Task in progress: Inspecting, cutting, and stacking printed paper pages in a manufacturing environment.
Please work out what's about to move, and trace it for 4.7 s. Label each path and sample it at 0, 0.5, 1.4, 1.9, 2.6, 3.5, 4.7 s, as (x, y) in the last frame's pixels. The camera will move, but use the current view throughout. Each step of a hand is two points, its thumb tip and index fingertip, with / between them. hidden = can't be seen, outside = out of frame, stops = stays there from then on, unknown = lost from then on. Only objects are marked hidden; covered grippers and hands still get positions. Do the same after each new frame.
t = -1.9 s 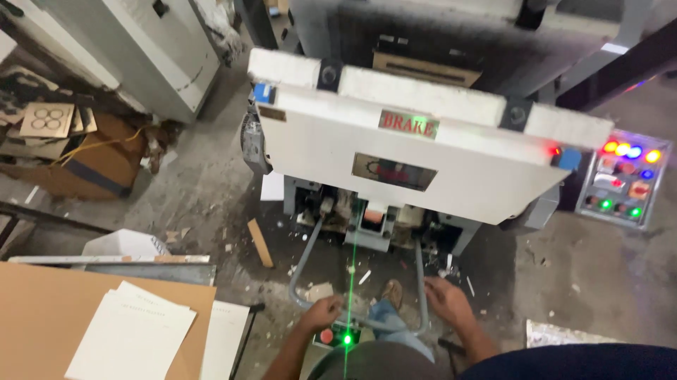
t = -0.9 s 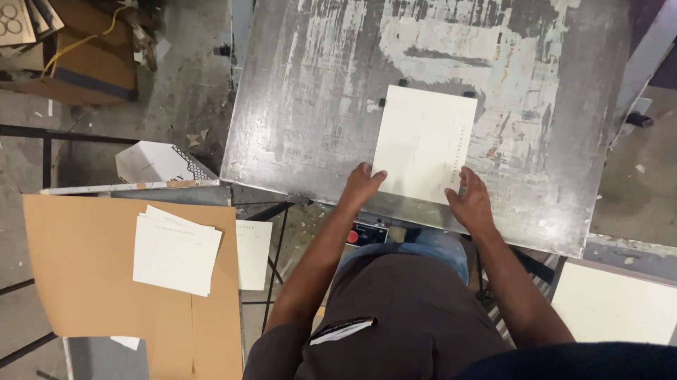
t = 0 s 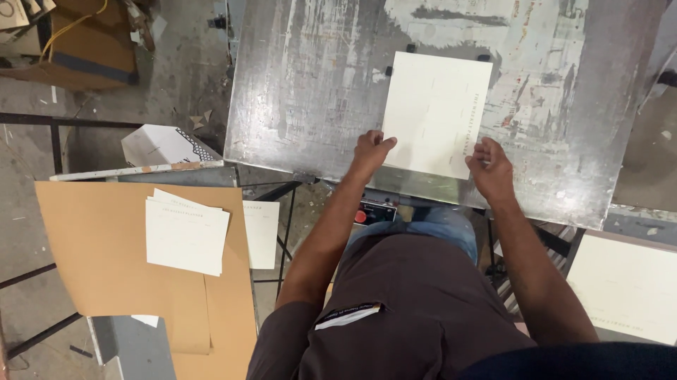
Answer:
cream printed weekly planner sheet: (435, 115) (435, 115) (437, 166) (420, 186) (408, 172) (422, 168) (438, 159)
left hand: (395, 140)/(384, 138) (387, 134)/(384, 134) (391, 198)/(390, 195) (377, 159)/(372, 130) (363, 151)/(359, 145) (370, 160)/(370, 148) (377, 164)/(379, 155)
right hand: (468, 158)/(485, 138) (470, 156)/(485, 137) (476, 175)/(474, 167) (468, 176)/(463, 165) (460, 174)/(456, 168) (489, 164)/(487, 147) (511, 156)/(512, 141)

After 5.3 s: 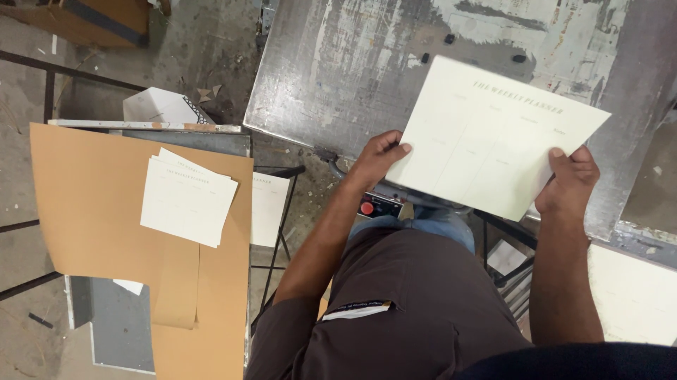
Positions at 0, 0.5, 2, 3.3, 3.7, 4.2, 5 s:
cream printed weekly planner sheet: (491, 136) (508, 123) (452, 131) (452, 129) (452, 129) (450, 128) (466, 150)
left hand: (409, 147)/(413, 146) (408, 154)/(413, 151) (454, 171)/(459, 156) (455, 172)/(458, 156) (457, 174)/(460, 157) (455, 175)/(461, 157) (400, 138)/(394, 115)
right hand: (554, 152)/(558, 137) (568, 150)/(571, 135) (477, 160)/(481, 142) (465, 166)/(476, 139) (464, 167)/(476, 140) (470, 162)/(479, 140) (507, 171)/(509, 154)

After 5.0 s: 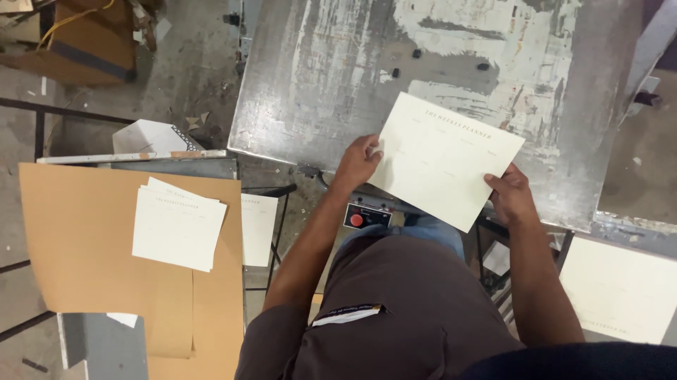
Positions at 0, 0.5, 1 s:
left hand: (381, 152)/(374, 132) (383, 161)/(373, 140) (380, 150)/(383, 150)
right hand: (486, 177)/(486, 161) (477, 176)/(476, 162) (486, 166)/(497, 148)

